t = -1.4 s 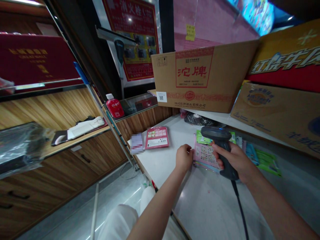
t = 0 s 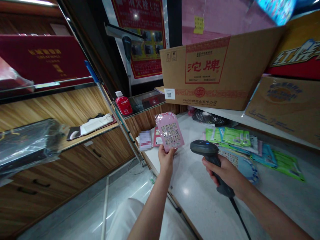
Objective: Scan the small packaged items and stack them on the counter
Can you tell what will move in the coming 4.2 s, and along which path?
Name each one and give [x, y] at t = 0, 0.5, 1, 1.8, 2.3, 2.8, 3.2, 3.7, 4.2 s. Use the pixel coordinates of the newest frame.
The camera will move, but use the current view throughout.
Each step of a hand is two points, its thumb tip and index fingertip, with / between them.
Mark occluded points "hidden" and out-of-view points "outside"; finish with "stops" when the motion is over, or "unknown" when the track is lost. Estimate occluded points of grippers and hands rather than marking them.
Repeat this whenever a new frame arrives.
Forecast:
black barcode scanner: [211, 159] [211, 159] [213, 159] [213, 159] [234, 147] [237, 145] [231, 148] [212, 160] [212, 161]
blue sticker packet: [238, 165] [238, 165] [238, 165] [238, 165] [238, 165] [219, 157] [199, 145] [170, 132] [169, 133]
left hand: [175, 147]/[170, 144] [175, 147]/[170, 143] [166, 142]/[163, 144] [173, 148]/[169, 140] [191, 152]/[192, 147] [206, 155]/[199, 147] [184, 146]/[183, 144] [176, 147]/[170, 143] [175, 148]/[170, 143]
right hand: [201, 161]/[204, 163] [201, 161]/[203, 163] [202, 160]/[203, 161] [203, 160]/[204, 161] [220, 145]/[224, 147] [223, 143]/[227, 147] [218, 147]/[218, 147] [202, 161]/[203, 161] [201, 161]/[204, 164]

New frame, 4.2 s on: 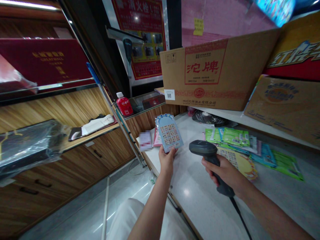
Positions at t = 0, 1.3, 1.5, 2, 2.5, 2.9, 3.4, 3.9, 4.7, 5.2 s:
black barcode scanner: [210, 160] [214, 157] [215, 156] [237, 143] [236, 144] [221, 152] [207, 162] [206, 162] [210, 160] [209, 161]
yellow sticker packet: [237, 163] [237, 163] [237, 163] [221, 156] [220, 156] [199, 148] [169, 137] [168, 138] [166, 135] [163, 136]
left hand: [175, 148]/[170, 143] [172, 151]/[170, 141] [173, 148]/[170, 140] [203, 152]/[203, 149] [202, 151]/[197, 146] [186, 147]/[184, 149] [176, 150]/[170, 146] [175, 151]/[170, 146] [164, 138]/[163, 140] [170, 149]/[170, 143]
right hand: [200, 160]/[204, 163] [203, 158]/[205, 159] [204, 157]/[206, 159] [223, 142]/[229, 146] [223, 141]/[226, 144] [210, 151]/[211, 152] [196, 164]/[198, 162] [196, 165]/[200, 166] [199, 161]/[202, 163] [198, 162]/[202, 163]

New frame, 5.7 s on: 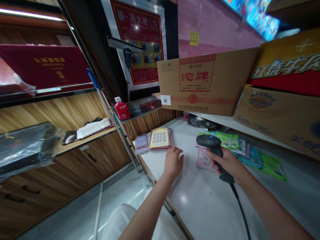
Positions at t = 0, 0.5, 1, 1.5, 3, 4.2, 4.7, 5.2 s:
black barcode scanner: [215, 152] [219, 148] [218, 151] [203, 160] [200, 164] [214, 152] [220, 149] [218, 150]
pink sticker packet: [207, 159] [209, 161] [194, 155] [165, 137] [161, 140] stops
blue sticker packet: hidden hidden hidden [226, 166] [226, 166] [226, 166] [209, 160] [196, 158]
left hand: [182, 156]/[184, 153] [202, 162]/[194, 152] [178, 151]/[178, 150] [168, 151]/[163, 148] [161, 148]/[160, 147] [179, 157]/[180, 150] [205, 165]/[195, 152] [183, 152]/[182, 152]
right hand: [205, 152]/[210, 153] [208, 149]/[212, 150] [207, 150]/[210, 151] [194, 161]/[196, 161] [190, 164]/[193, 166] [204, 151]/[208, 154] [209, 146]/[214, 150] [207, 148]/[211, 151]

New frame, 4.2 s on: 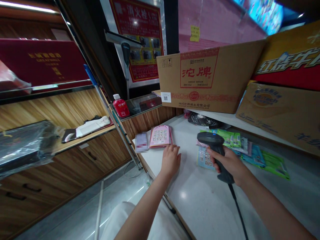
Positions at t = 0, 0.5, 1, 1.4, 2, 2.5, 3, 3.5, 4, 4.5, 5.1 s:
black barcode scanner: [217, 151] [223, 148] [221, 148] [208, 157] [203, 163] [203, 162] [202, 163] [202, 163] [209, 157] [217, 150] [216, 151]
blue sticker packet: [207, 158] [211, 159] [197, 157] [168, 136] [164, 137] [164, 137] [160, 138] [160, 138] [152, 141] stops
purple sticker packet: hidden hidden hidden [227, 164] [227, 164] [227, 164] [227, 164] [227, 164] [227, 164] [206, 155] [204, 163]
left hand: [179, 155]/[181, 149] [206, 163]/[196, 150] [183, 150]/[183, 150] [171, 148]/[165, 145] [168, 149]/[163, 146] [168, 149]/[163, 146] [158, 141]/[157, 149] [170, 158]/[168, 145] [170, 154]/[170, 146] [205, 158]/[197, 151] [193, 160]/[187, 157]
right hand: [205, 149]/[210, 152] [211, 144]/[216, 149] [210, 147]/[213, 149] [198, 157]/[200, 157] [192, 164]/[196, 165] [192, 163]/[195, 165] [192, 164]/[195, 166] [192, 164]/[195, 165] [198, 157]/[202, 158] [206, 148]/[210, 151] [205, 150]/[207, 151]

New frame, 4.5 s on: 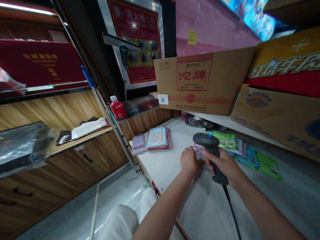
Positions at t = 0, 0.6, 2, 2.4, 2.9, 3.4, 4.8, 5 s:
black barcode scanner: [212, 151] [211, 153] [198, 165] [197, 165] [197, 166] [195, 167] [208, 156] [211, 154]
purple sticker packet: [201, 157] [199, 165] [158, 141] [159, 141] [159, 142] [159, 142] [151, 135] [151, 133]
left hand: [201, 160]/[193, 153] [189, 162]/[184, 159] [168, 155]/[163, 149] [167, 155]/[163, 150] [167, 156]/[163, 151] [168, 157]/[164, 151] [153, 145]/[153, 153] [158, 152]/[158, 148]
right hand: [201, 150]/[205, 153] [200, 152]/[203, 153] [188, 166]/[193, 168] [188, 167]/[193, 169] [186, 169]/[191, 170] [185, 170]/[190, 171] [198, 154]/[199, 157] [200, 153]/[203, 158]

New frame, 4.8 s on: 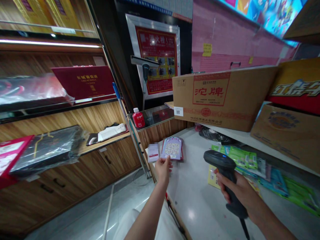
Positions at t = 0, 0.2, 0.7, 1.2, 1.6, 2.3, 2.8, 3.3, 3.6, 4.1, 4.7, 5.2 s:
black barcode scanner: [226, 175] [230, 173] [243, 166] [261, 163] [259, 163] [230, 172] [222, 178] [221, 180] [220, 179] [216, 180] [224, 175] [233, 177]
yellow sticker packet: [216, 177] [216, 177] [216, 177] [238, 178] [232, 187] [187, 152] [182, 151] [181, 151] [181, 152] [183, 151] [172, 143] [172, 146]
left hand: [169, 155]/[168, 162] [173, 161]/[173, 157] [183, 161]/[186, 156] [220, 183]/[218, 169] [217, 194]/[210, 172] [186, 163]/[181, 161] [182, 164]/[179, 163] [182, 165]/[179, 163] [183, 165]/[179, 163] [185, 165]/[180, 163] [170, 152]/[168, 151] [175, 157]/[176, 149]
right hand: [215, 171]/[216, 173] [218, 170]/[220, 176] [231, 163]/[231, 165] [246, 160]/[247, 160] [244, 161]/[245, 162] [219, 171]/[222, 171] [211, 179]/[217, 182] [210, 181]/[214, 183] [209, 181]/[214, 184] [206, 182]/[210, 184] [214, 174]/[216, 176] [222, 175]/[225, 177]

